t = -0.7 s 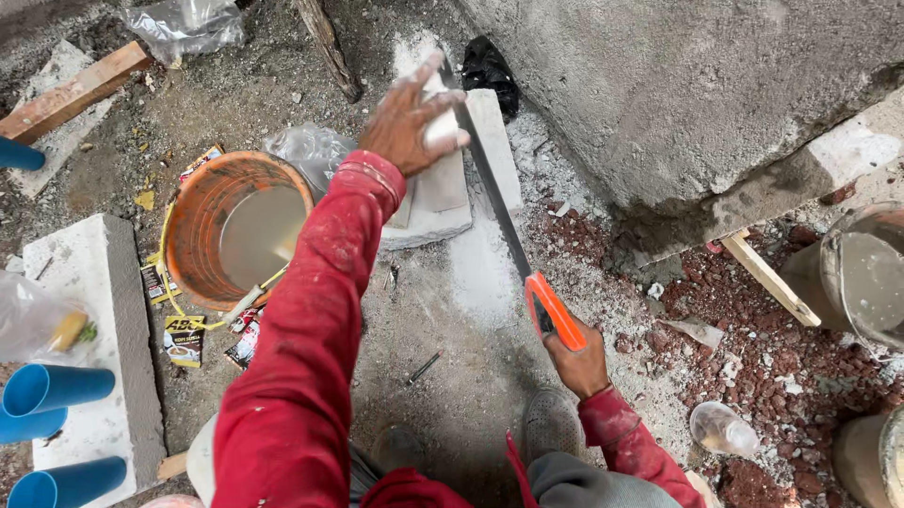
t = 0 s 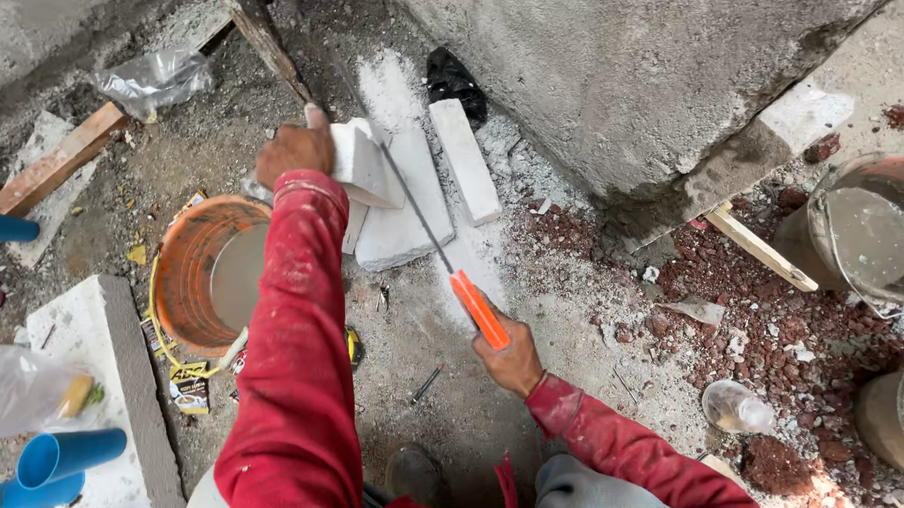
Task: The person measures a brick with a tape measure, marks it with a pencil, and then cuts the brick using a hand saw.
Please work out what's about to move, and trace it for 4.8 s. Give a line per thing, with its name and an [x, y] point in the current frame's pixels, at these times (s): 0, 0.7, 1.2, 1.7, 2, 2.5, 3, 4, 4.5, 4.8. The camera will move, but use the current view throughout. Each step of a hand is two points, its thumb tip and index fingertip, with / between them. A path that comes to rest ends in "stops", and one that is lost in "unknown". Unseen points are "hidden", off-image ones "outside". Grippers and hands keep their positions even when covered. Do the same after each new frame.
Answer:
hand saw with orange handle: [439, 251] [393, 199] [441, 223] [423, 213] [478, 234] [513, 253] [407, 213] [483, 256] [482, 235] [433, 211]
thick white lightweight brick: [362, 167] [376, 179] [368, 181] [384, 191] [387, 194] [434, 260] [377, 202] [396, 210] [373, 196] [361, 192]
left hand: [314, 107]/[316, 153] [305, 156]/[302, 150] [311, 164]/[296, 155] [317, 177]/[313, 168] [316, 186]/[311, 176] [360, 219]/[357, 211] [307, 206]/[290, 194] [325, 199]/[312, 189] [352, 220]/[355, 158] [329, 151]/[287, 148]
right hand: [476, 334]/[476, 300] [478, 344]/[478, 288] [495, 329]/[491, 307] [510, 340]/[505, 298] [528, 322]/[528, 312] [564, 390]/[568, 381] [503, 347]/[494, 293] [529, 350]/[526, 331] [537, 351]/[540, 352] [499, 347]/[498, 332]

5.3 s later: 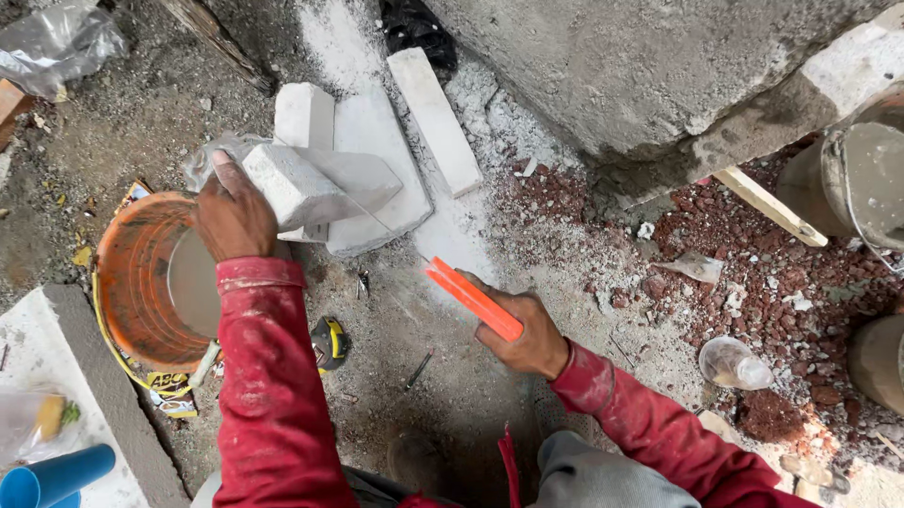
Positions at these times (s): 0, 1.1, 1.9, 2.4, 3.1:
hand saw with orange handle: [398, 237] [409, 214] [448, 221] [480, 213] [386, 228]
thick white lightweight brick: [322, 186] [328, 199] [326, 199] [339, 179] [350, 182]
left hand: [225, 155]/[231, 179] [224, 193]/[249, 214] [249, 197]/[230, 193] [292, 198]/[268, 129] [271, 210]/[240, 207]
right hand: [484, 327]/[464, 276] [514, 325]/[497, 280] [505, 312]/[501, 276] [544, 339]/[544, 332] [527, 357]/[504, 309]

